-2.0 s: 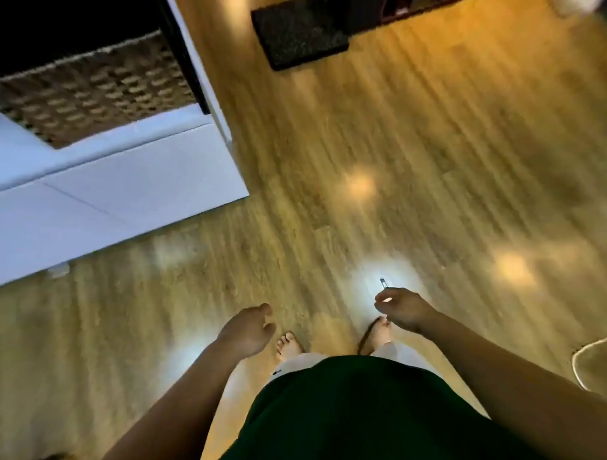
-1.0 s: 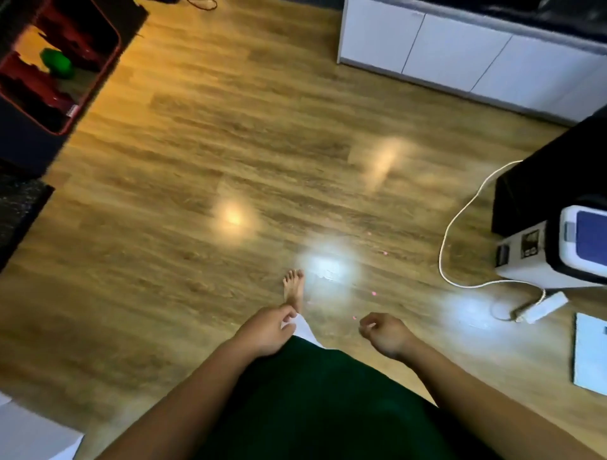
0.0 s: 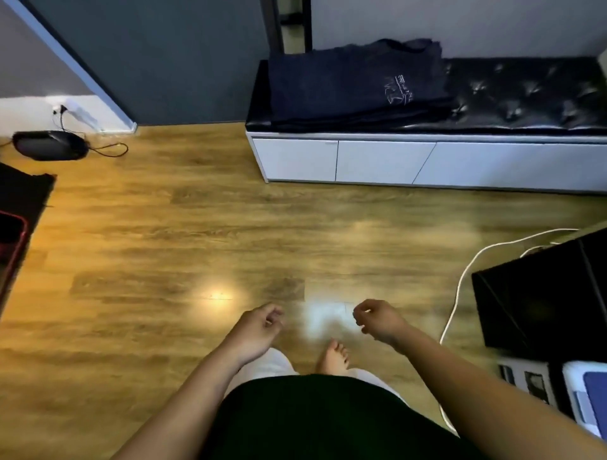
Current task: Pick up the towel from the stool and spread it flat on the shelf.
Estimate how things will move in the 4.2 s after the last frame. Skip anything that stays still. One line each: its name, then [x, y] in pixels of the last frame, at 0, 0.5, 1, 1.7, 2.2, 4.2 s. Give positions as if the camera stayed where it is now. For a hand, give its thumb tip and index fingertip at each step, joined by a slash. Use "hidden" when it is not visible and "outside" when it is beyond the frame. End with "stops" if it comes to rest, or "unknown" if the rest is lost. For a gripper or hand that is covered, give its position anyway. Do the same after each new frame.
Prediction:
navy towel: [356, 81] [356, 81] [356, 81] [357, 39] [353, 87] [362, 24]
stack of navy towels: [356, 119] [356, 119] [356, 119] [356, 119] hidden [363, 57]
left hand: [280, 320]/[285, 315] [333, 158]/[335, 160] [314, 106]/[313, 115] unknown
right hand: [357, 314]/[355, 319] [391, 174]/[388, 176] [408, 97]/[405, 100] [438, 1]/[438, 2] [427, 94]/[423, 101] outside

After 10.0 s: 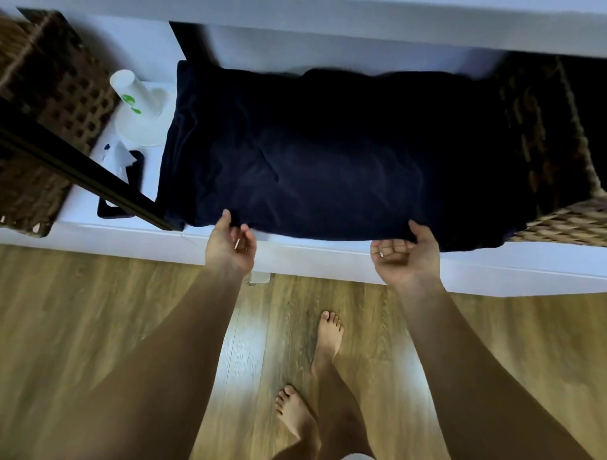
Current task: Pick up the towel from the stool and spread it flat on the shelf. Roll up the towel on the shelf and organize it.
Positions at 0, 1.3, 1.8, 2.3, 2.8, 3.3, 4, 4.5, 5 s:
navy towel: [337, 159] [357, 151] outside outside outside outside outside outside outside
left hand: [232, 205]/[237, 219] [91, 147]/[120, 139] unknown
right hand: [404, 220]/[403, 230] outside/[593, 135] unknown

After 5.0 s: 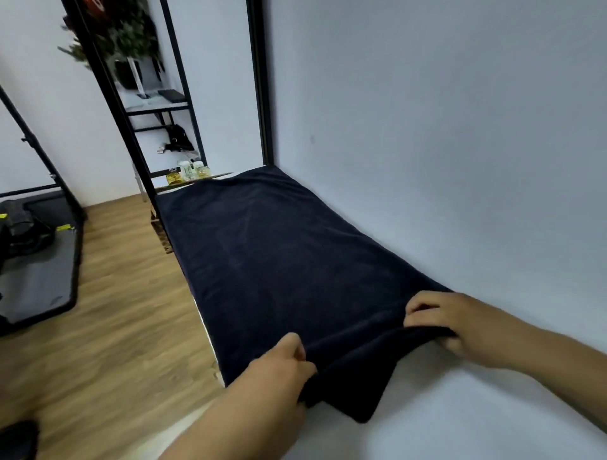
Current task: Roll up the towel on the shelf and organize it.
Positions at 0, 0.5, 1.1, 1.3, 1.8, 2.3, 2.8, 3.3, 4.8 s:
navy towel: [289, 270] [281, 278] [295, 293] [290, 293] [292, 296] [293, 304] [301, 302] [289, 296] [285, 289]
left hand: [299, 389]/[314, 389] [284, 371]/[295, 368] [290, 276]/[291, 267] [297, 325]/[298, 313] [299, 346]/[300, 330] outside/[356, 441] outside [273, 414]/[300, 417] [331, 383]/[311, 338]
right hand: [443, 337]/[404, 328] [428, 315]/[392, 309] [319, 448]/[316, 447] outside outside [466, 340]/[430, 311] [523, 381]/[470, 357] [456, 368]/[424, 361] [454, 312]/[448, 309]

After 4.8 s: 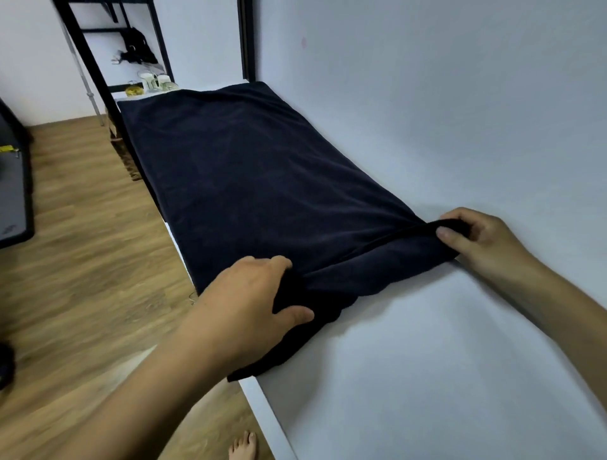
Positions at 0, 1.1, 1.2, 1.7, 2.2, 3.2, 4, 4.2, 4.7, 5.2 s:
navy towel: [270, 204] [261, 201] [265, 204] [266, 200] [259, 194] [256, 184] [267, 207] [267, 204] [263, 193] [271, 207]
left hand: [317, 291]/[297, 253] [299, 344]/[306, 325] [297, 343]/[295, 317] [306, 299]/[302, 285] [292, 292]/[300, 279] [306, 258]/[309, 219] [324, 309]/[283, 256] [324, 305]/[273, 262] [320, 270]/[279, 259] [313, 294]/[278, 255]
right hand: [438, 235]/[435, 230] [442, 254]/[417, 253] [445, 269]/[417, 258] [378, 267]/[363, 252] [356, 247]/[374, 255] [356, 252]/[359, 225] [343, 235]/[389, 238] [338, 221]/[384, 232] [329, 270]/[341, 233] [328, 269]/[365, 251]

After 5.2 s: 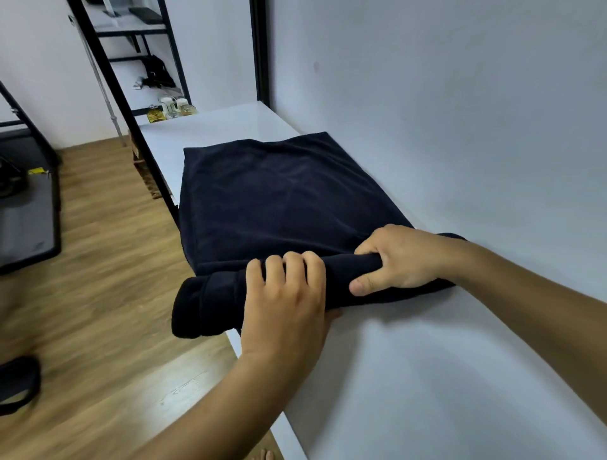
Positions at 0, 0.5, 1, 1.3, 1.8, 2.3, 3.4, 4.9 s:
navy towel: [289, 228] [301, 227] [310, 241] [318, 249] [328, 247] [338, 261] [348, 270] [351, 263]
left hand: [332, 313]/[296, 275] [346, 304]/[298, 269] [330, 315]/[298, 261] [329, 318]/[301, 267] [341, 320]/[315, 266] [337, 320]/[316, 262] [318, 310]/[316, 270] [328, 290]/[330, 249]
right hand: [347, 289]/[384, 269] [342, 287]/[349, 248] [339, 293]/[349, 281] [339, 285]/[347, 279] [351, 319]/[347, 264] [366, 289]/[357, 262] [363, 345]/[372, 267] [367, 317]/[355, 241]

